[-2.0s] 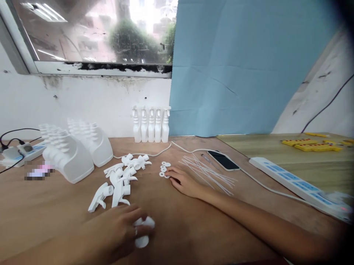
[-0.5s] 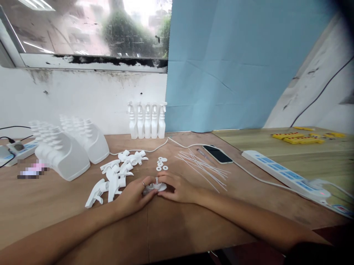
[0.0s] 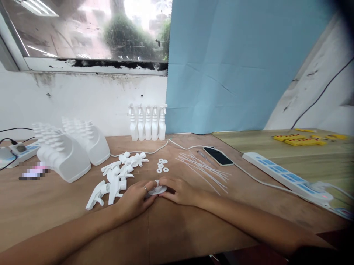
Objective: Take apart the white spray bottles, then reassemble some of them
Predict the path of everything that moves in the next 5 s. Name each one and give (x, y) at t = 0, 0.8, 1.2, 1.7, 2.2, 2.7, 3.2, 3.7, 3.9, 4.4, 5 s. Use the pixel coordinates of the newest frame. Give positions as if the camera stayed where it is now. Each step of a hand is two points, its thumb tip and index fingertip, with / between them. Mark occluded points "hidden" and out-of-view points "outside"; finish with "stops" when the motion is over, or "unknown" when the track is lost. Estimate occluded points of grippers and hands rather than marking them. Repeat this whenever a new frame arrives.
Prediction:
thin white dip tube: hidden hidden hidden hidden hidden (199, 168) (186, 145) (159, 161) (159, 157) stops
left hand: (155, 195)/(159, 188) (156, 195)/(161, 189) (155, 195)/(158, 190) (155, 195)/(160, 183) (150, 197)/(157, 188) (151, 196)/(154, 192) (151, 196)/(153, 193) (155, 196)/(155, 190) (155, 196)/(154, 190) (155, 196)/(156, 187) (153, 195)/(151, 176)
right hand: (161, 194)/(157, 187) (161, 192)/(157, 188) (161, 192)/(157, 187) (172, 182)/(162, 178) (188, 163)/(189, 167) (192, 166)/(184, 163) (187, 143)/(185, 143) (155, 151)/(163, 161) (152, 153)/(162, 166) (151, 158)/(161, 170) (150, 159)/(159, 171)

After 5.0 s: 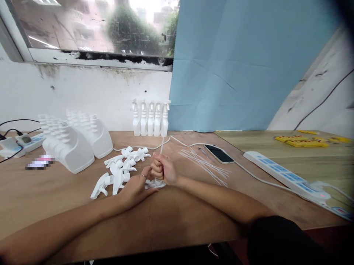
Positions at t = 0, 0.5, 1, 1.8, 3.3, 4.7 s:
white trigger spray head: (158, 184) (156, 184) (162, 143) (204, 96) (173, 121) (163, 130)
white plastic bottle: (102, 141) (102, 141) (102, 141) (103, 139) (159, 167) (162, 173)
thin white dip tube: (161, 150) (155, 150) (163, 137) (178, 114) hidden hidden
left hand: (155, 188)/(153, 170) (156, 187)/(153, 174) (163, 141)/(155, 138) (106, 120)/(99, 115) (170, 151)/(162, 120) (158, 132)/(162, 123)
right hand: (154, 153)/(161, 165) (147, 159)/(157, 170) (166, 144)/(154, 132) (197, 106)/(191, 104) (171, 135)/(169, 129) (163, 141)/(159, 134)

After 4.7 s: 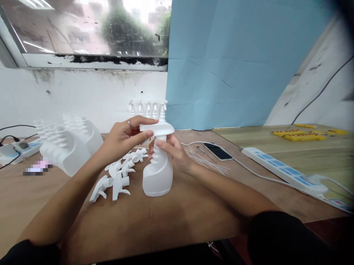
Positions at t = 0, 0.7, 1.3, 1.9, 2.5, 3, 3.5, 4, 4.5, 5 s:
white trigger spray head: (158, 130) (160, 131) (159, 132) (163, 132) (179, 105) (112, 98) (121, 105) (127, 105) stops
white plastic bottle: (158, 174) (159, 175) (158, 177) (159, 176) (159, 144) (119, 123) (126, 126) (129, 124) stops
left hand: (153, 133)/(157, 123) (153, 134)/(158, 125) (153, 136)/(156, 126) (131, 159)/(136, 156) (156, 152)/(159, 141) (122, 127)/(116, 125) (126, 128)/(122, 127) (131, 131)/(129, 130) (137, 141)/(135, 140) (136, 154)/(136, 153)
right hand: (158, 141)/(155, 134) (159, 143)/(156, 136) (161, 142)/(155, 143) (157, 155)/(149, 146) (176, 121)/(172, 111) (180, 157)/(182, 161) (172, 171)/(172, 175) (172, 171)/(170, 173) (173, 165)/(169, 165) (167, 166)/(165, 165)

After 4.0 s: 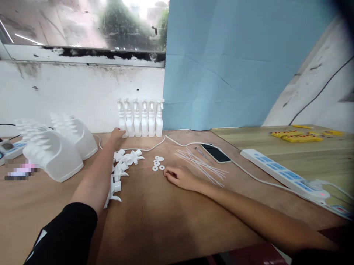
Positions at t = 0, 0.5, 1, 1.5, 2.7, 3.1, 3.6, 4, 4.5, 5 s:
white trigger spray head: (128, 158) (128, 158) (125, 156) (151, 185) (151, 189) (152, 190) (153, 191) (151, 192) (149, 193) (151, 192)
small white ring gasket: (162, 167) (162, 167) (161, 168) (160, 169) (151, 184) hidden hidden hidden hidden hidden
left hand: (126, 131)/(123, 130) (131, 143)/(129, 141) (130, 157)/(129, 155) (151, 182)/(143, 189) (154, 196)/(156, 180) (155, 199)/(151, 191) (154, 198)/(152, 191) (153, 197)/(150, 192) (153, 196)/(147, 195) (154, 196)/(149, 196)
right hand: (168, 175)/(166, 177) (168, 168)/(164, 168) (162, 169)/(161, 168) (162, 170)/(159, 171) (159, 195)/(153, 190) (157, 198)/(153, 187) (157, 197)/(153, 190) (157, 197)/(154, 192) stops

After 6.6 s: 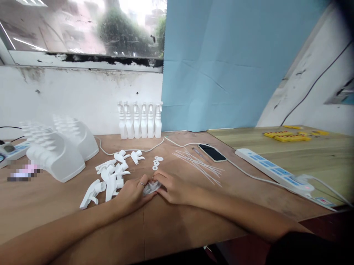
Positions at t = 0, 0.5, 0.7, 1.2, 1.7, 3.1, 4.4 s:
thin white dip tube: hidden hidden (196, 158) (192, 141) (158, 144) (159, 144) (155, 150)
left hand: (154, 190)/(150, 182) (154, 190)/(154, 182) (155, 191)/(154, 183) (156, 193)/(152, 190) (155, 192)/(154, 181) (156, 192)/(156, 179) (155, 192)/(150, 185)
right hand: (158, 188)/(153, 185) (174, 157)/(170, 156) (190, 158)/(191, 159) (189, 140)/(188, 143) (155, 147)/(161, 158) (153, 145)/(162, 159) (152, 154)/(158, 170)

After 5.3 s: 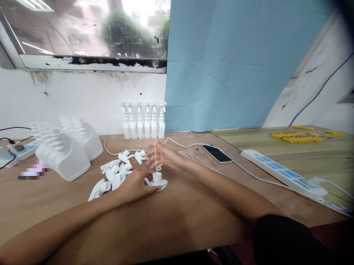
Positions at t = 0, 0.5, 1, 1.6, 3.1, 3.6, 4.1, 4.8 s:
white trigger spray head: (158, 183) (153, 155) (183, 113) (218, 93) (157, 135) (158, 132) (156, 135) (156, 136)
white plastic bottle: (72, 160) (72, 160) (72, 159) (113, 152) (154, 180) stops
thin white dip tube: (155, 151) (135, 150) (161, 137) (176, 105) hidden hidden hidden hidden
left hand: (160, 187)/(153, 182) (135, 133)/(132, 145) (76, 132)/(58, 129) (122, 135)/(118, 117) unknown
right hand: (154, 142)/(148, 148) (159, 154)/(149, 151) (177, 122)/(175, 118) (213, 100)/(196, 96) (155, 147)/(155, 137) (152, 148)/(151, 149) (158, 146)/(151, 143) (157, 150)/(152, 148)

